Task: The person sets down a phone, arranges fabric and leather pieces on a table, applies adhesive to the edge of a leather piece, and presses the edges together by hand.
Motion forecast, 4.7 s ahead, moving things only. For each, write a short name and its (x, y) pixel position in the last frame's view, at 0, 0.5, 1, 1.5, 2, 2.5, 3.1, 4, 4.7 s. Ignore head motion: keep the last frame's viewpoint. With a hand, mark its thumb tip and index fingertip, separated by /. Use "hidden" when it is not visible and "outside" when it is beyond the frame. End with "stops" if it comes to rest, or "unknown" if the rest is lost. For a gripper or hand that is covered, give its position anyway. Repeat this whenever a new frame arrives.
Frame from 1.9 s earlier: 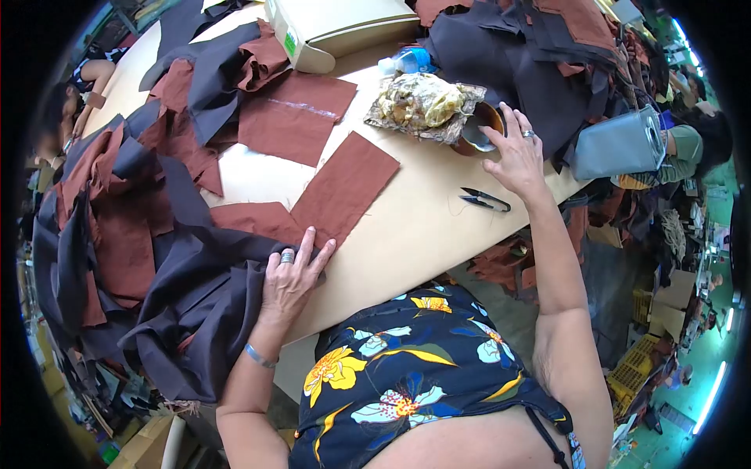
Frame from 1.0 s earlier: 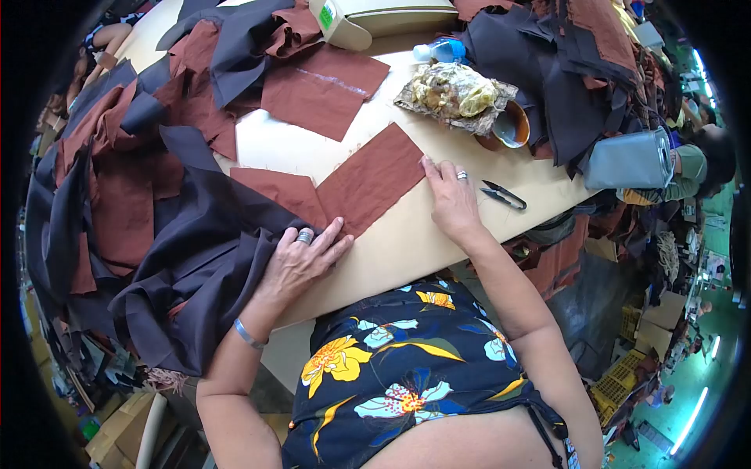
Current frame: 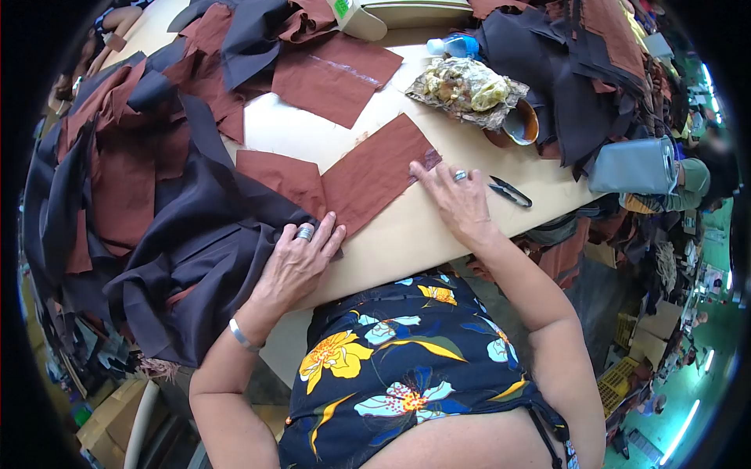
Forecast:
dark navy fabric piece with brown strip: (205, 237) (205, 237) (205, 237) (205, 237) (205, 237) (205, 237) (205, 237) (205, 237) (220, 245)
left hand: (322, 254)/(338, 226) (323, 253)/(336, 227) (321, 257)/(333, 231) (323, 253)/(332, 230) (322, 255)/(333, 230) (321, 256)/(329, 231) (320, 261)/(320, 250) (321, 260)/(320, 251) (308, 250)/(308, 224)
right hand: (440, 190)/(425, 159) (430, 196)/(406, 167) (411, 213)/(397, 182) (532, 156)/(520, 130) (543, 154)/(534, 140) (395, 232)/(375, 203) (368, 247)/(345, 221) (408, 215)/(396, 185) (444, 214)/(431, 179)

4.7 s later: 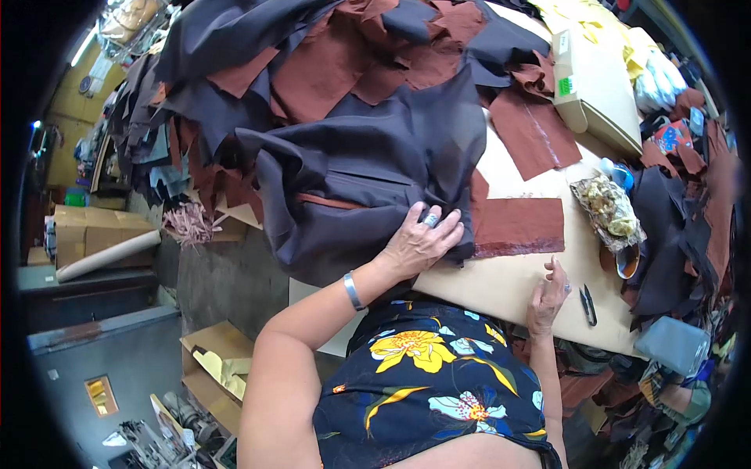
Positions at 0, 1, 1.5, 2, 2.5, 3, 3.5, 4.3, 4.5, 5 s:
dark navy fabric piece with brown strip: (375, 182) (377, 168) (378, 62) (254, 37) (249, 20) (259, 3) stops
brown and navy fabric piece with long brown strip: hidden hidden hidden hidden hidden (723, 217) (723, 217) (722, 191) (729, 176) (673, 198)
left hand: (444, 242)/(459, 224) (480, 177)/(480, 171) outside outside/(149, 7) (151, 16)/(142, 23) (358, 69)/(371, 46) (434, 221)/(432, 195) (430, 222)/(431, 197) (427, 223)/(431, 197) (559, 189)/(550, 121)
right hand: (542, 289)/(554, 258) (546, 287)/(566, 259) (546, 287)/(565, 259) (546, 286)/(561, 260) (542, 280)/(556, 259) (652, 253)/(676, 235) (713, 217)/(729, 205) unknown

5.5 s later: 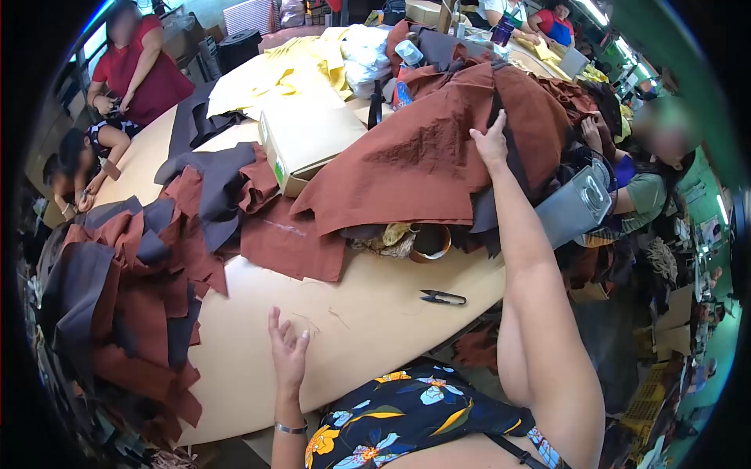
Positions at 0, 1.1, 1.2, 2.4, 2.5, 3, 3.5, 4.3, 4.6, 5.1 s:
brown and navy fabric piece with long brown strip: (405, 164) (261, 314) (256, 317) (279, 314) (279, 318) (132, 284) (237, 361) stops
left hand: (302, 335)/(270, 307) (279, 385)/(274, 364) (283, 382)/(276, 361) (323, 335)/(314, 319) (319, 347)/(308, 332) (134, 358)/(128, 323) (299, 381)/(310, 358) (304, 372)/(320, 349) stops
right hand: (472, 125)/(501, 104) (328, 353)/(303, 327) (311, 363)/(287, 325) (362, 293)/(334, 276) (370, 299)/(340, 282) (232, 275)/(196, 271) (386, 304)/(368, 291) (443, 266)/(439, 247) (411, 315)/(394, 299) (389, 316)/(386, 294)

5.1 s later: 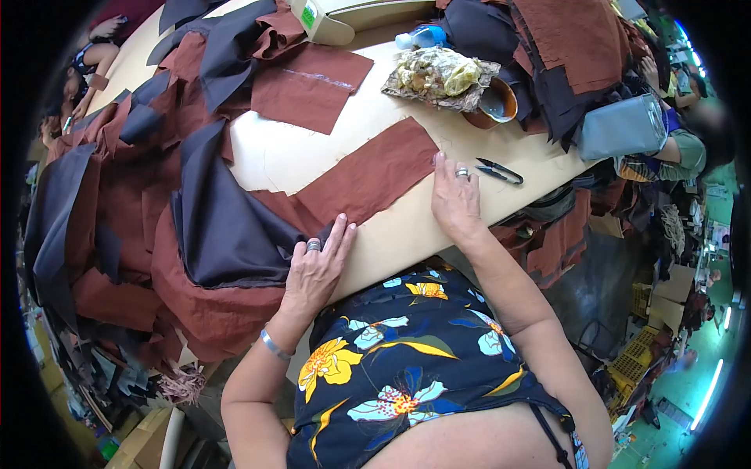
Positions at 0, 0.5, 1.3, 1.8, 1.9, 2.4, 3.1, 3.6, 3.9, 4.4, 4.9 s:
left hand: (329, 254)/(348, 223) (329, 255)/(346, 225) (328, 257)/(343, 230) (326, 261)/(339, 233) (326, 262)/(337, 234) (329, 261)/(337, 236) (330, 264)/(341, 239) (322, 273)/(334, 247) stops
right hand: (439, 183)/(438, 156) (440, 195)/(430, 165) (434, 194)/(417, 163) (415, 213)/(397, 183) (402, 225)/(380, 198) (519, 126)/(501, 103) (407, 233)/(378, 210) (397, 224)/(387, 192) (375, 242)/(352, 216) (365, 242)/(344, 227) (409, 221)/(387, 197)

